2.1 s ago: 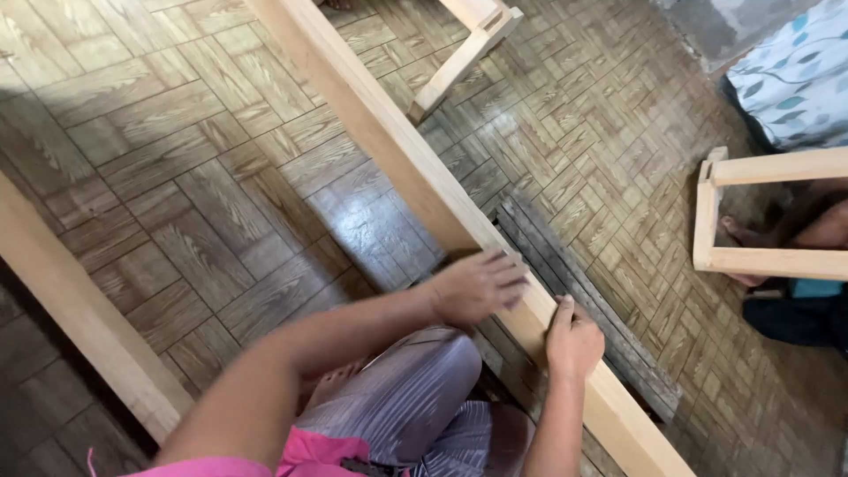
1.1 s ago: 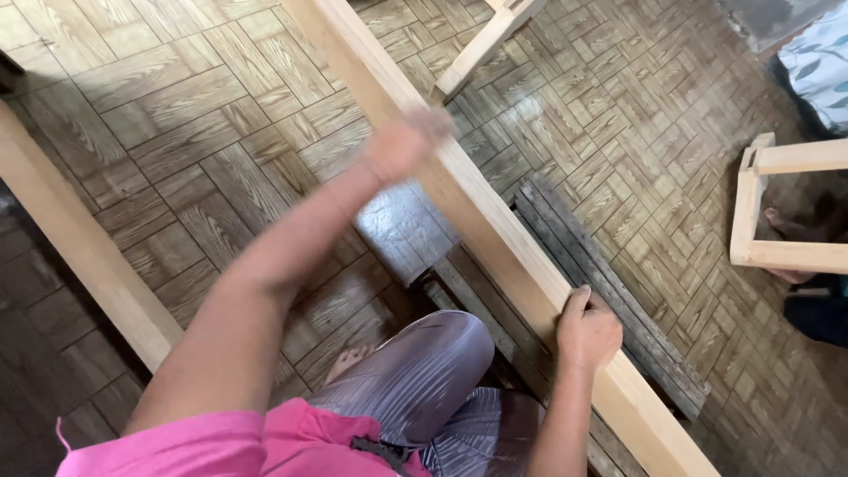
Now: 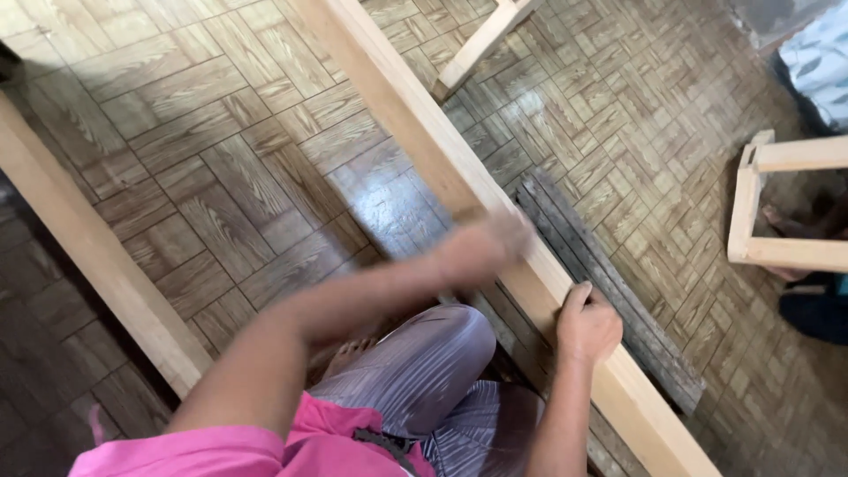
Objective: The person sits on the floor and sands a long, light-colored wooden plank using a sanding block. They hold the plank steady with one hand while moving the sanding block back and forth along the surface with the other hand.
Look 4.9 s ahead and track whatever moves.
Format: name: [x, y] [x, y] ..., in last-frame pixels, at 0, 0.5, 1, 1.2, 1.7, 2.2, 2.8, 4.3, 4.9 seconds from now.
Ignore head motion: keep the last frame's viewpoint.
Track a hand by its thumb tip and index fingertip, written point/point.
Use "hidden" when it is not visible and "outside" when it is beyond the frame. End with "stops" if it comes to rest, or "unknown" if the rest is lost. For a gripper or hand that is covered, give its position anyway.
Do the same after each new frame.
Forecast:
long light wooden plank: [519, 265] [514, 257] [514, 259] [514, 259] [517, 256] [505, 240] [513, 254] [504, 238] [518, 258]
reddish sanding block: [514, 233] [425, 107] [481, 186] [435, 117] [480, 190] [540, 266] [461, 154] [551, 272] [497, 194]
left hand: [523, 261]/[531, 241] [426, 133]/[451, 120] [486, 209]/[492, 195] [433, 153]/[451, 121] [489, 216]/[497, 197] [533, 288]/[545, 282] [483, 190]/[480, 182] [565, 308]/[569, 286] [500, 227]/[505, 220]

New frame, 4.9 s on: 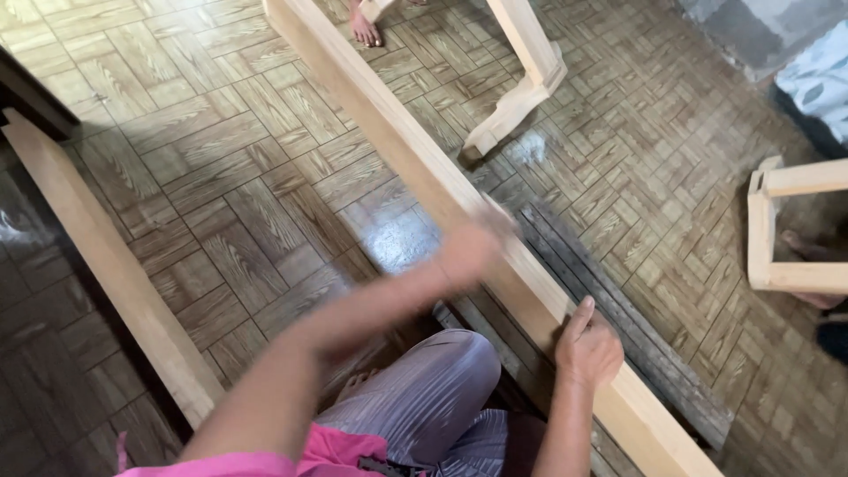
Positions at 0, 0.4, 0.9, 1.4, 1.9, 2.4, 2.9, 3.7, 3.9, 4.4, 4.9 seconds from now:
long light wooden plank: [519, 281] [517, 279] [506, 265] [511, 276] [514, 286] [498, 257] [511, 281] [513, 282] [518, 285] [516, 285] [507, 266]
reddish sanding block: [496, 220] [477, 206] [547, 296] [429, 155] [472, 200] [527, 285] [396, 113] [392, 118] [477, 212] [400, 130] [529, 285]
left hand: [499, 251]/[504, 244] [485, 232]/[491, 218] [560, 329]/[566, 314] [452, 183]/[453, 166] [483, 225]/[493, 214] [536, 317]/[553, 301] [423, 134]/[422, 117] [416, 140]/[416, 131] [482, 220]/[483, 197] [407, 145]/[422, 135] [544, 331]/[553, 308]

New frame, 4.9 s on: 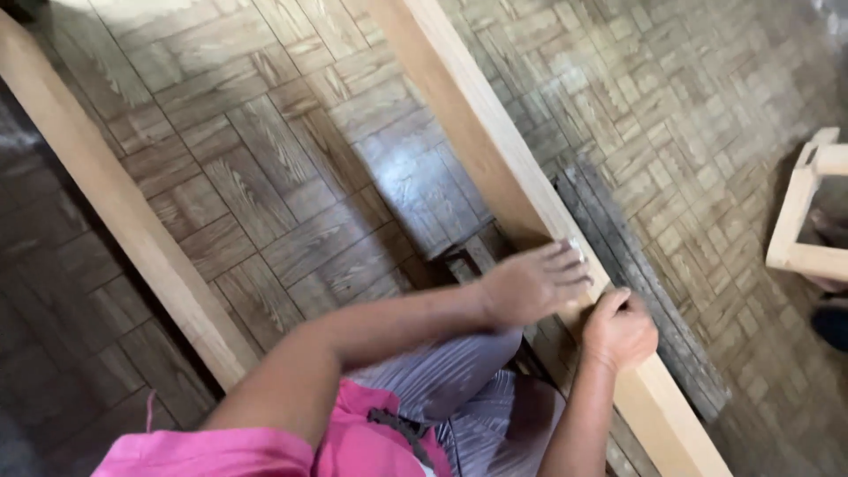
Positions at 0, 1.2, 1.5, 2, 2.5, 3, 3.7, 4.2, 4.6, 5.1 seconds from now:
long light wooden plank: [541, 228] [542, 249] [561, 263] [572, 270] [570, 262] [572, 252] [581, 259] [547, 273] stops
reddish sanding block: [571, 258] [448, 74] [547, 183] [504, 130] [457, 136] [483, 138] [500, 143] [468, 152] [450, 153] [460, 153]
left hand: [580, 310]/[594, 286] [472, 114]/[479, 82] [557, 227]/[571, 202] [483, 116]/[494, 96] [429, 123]/[439, 119] [461, 125]/[459, 130] [492, 121]/[466, 116] [453, 140]/[450, 141] [437, 138]/[423, 142] [452, 135]/[441, 136]
right hand: [626, 290]/[619, 300] [625, 293]/[611, 308] [618, 290]/[606, 303] [673, 359]/[666, 366] [673, 342]/[665, 351] [672, 308]/[653, 334] [670, 305]/[649, 331] [649, 322]/[638, 338] [646, 340]/[635, 353] [617, 346]/[636, 351]

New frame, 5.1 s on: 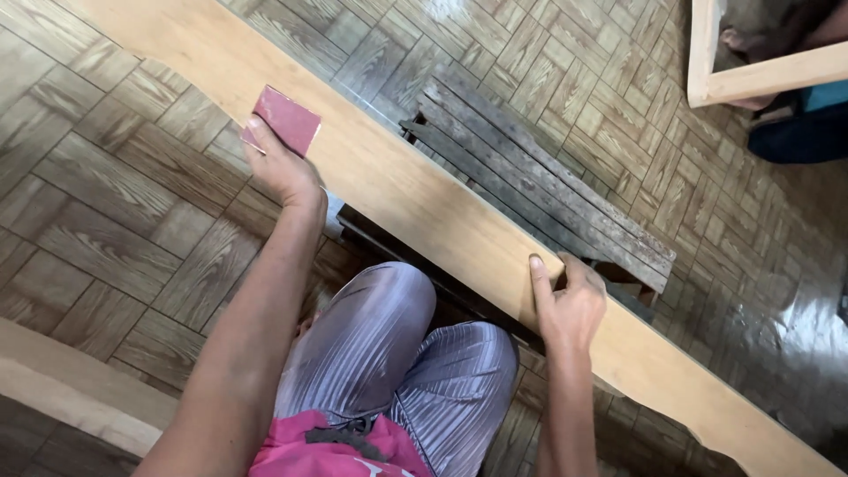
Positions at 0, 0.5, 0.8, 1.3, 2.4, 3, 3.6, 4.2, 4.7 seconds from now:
long light wooden plank: [431, 219] [438, 215] [441, 222] [450, 222] [491, 250] [485, 238] [497, 258] [482, 251] [481, 248]
reddish sanding block: [286, 121] [297, 112] [299, 111] [313, 113] [355, 136] [548, 285] [466, 200] [301, 123] [361, 146]
left hand: [257, 105]/[260, 109] [272, 97]/[256, 95] [266, 107]/[233, 104] [333, 118]/[337, 86] [374, 151]/[371, 147] [546, 330]/[560, 314] [480, 225]/[479, 218] [322, 127]/[317, 126] [368, 174]/[363, 185]
right hand: [535, 262]/[558, 258] [534, 250]/[553, 249] [531, 250]/[553, 248] [543, 277]/[561, 262] [603, 315]/[627, 307] [613, 320]/[629, 305] [602, 318]/[624, 305] [611, 323]/[630, 309] [612, 324]/[630, 310]

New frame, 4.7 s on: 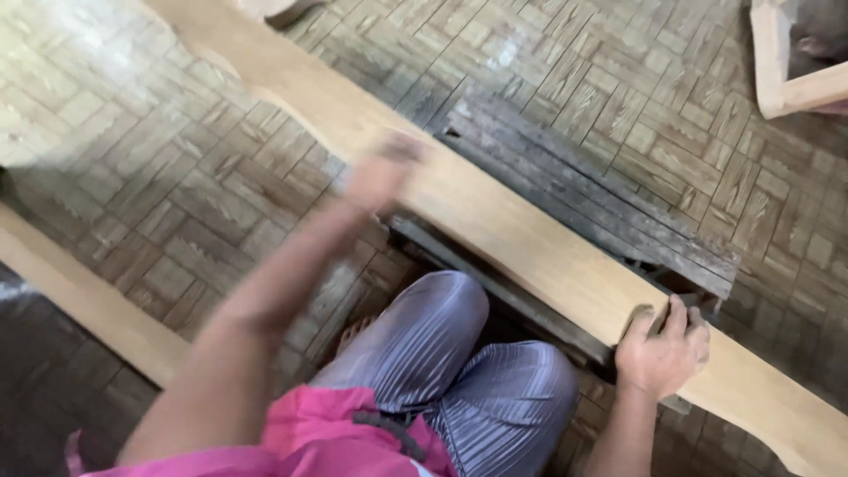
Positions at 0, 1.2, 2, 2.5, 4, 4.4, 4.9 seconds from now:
long light wooden plank: [510, 238] [495, 222] [525, 258] [533, 254] [495, 221] [494, 222] [482, 214]
reddish sanding block: [400, 150] [543, 253] [547, 231] [698, 327] [674, 349] [607, 300] [514, 225]
left hand: [405, 173]/[403, 185] [554, 292]/[553, 289] [565, 204]/[564, 212] [494, 139]/[488, 123] [428, 117]/[412, 124] [425, 119]/[412, 128] [424, 123]/[409, 129]
right hand: [652, 311]/[676, 299] [646, 310]/[675, 297] [540, 255]/[582, 231] [685, 328]/[696, 322] [685, 342]/[674, 344] [605, 316]/[602, 287] [496, 226]/[504, 217]

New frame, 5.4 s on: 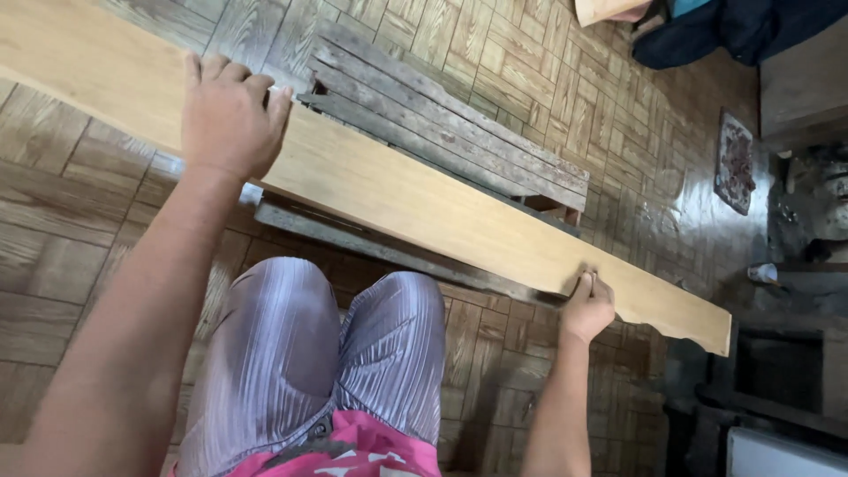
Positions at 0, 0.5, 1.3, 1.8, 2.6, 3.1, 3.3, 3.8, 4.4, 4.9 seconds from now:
long light wooden plank: [404, 196] [368, 195] [383, 198] [397, 199] [398, 198] [398, 199] [400, 197] [369, 191] [369, 186] [392, 199]
reddish sanding block: [584, 277] [390, 181] [417, 178] [548, 266] [530, 263] [523, 251] [578, 279] [392, 193] [424, 184] [533, 246]
left hand: [290, 87]/[268, 93] [287, 93]/[268, 99] [296, 97]/[271, 101] [294, 91]/[266, 97] [295, 91]/[267, 96] [285, 90]/[273, 100] [288, 87]/[269, 96] [282, 90]/[271, 103] [270, 82]/[252, 66] [265, 81]/[257, 71]
right hand: [590, 278]/[589, 273] [370, 196]/[364, 182] [406, 185]/[404, 169] [548, 265]/[554, 262] [535, 275]/[537, 250] [521, 263]/[528, 239] [583, 277]/[580, 272] [380, 212]/[370, 187] [417, 196]/[420, 173] [531, 249]/[530, 237]

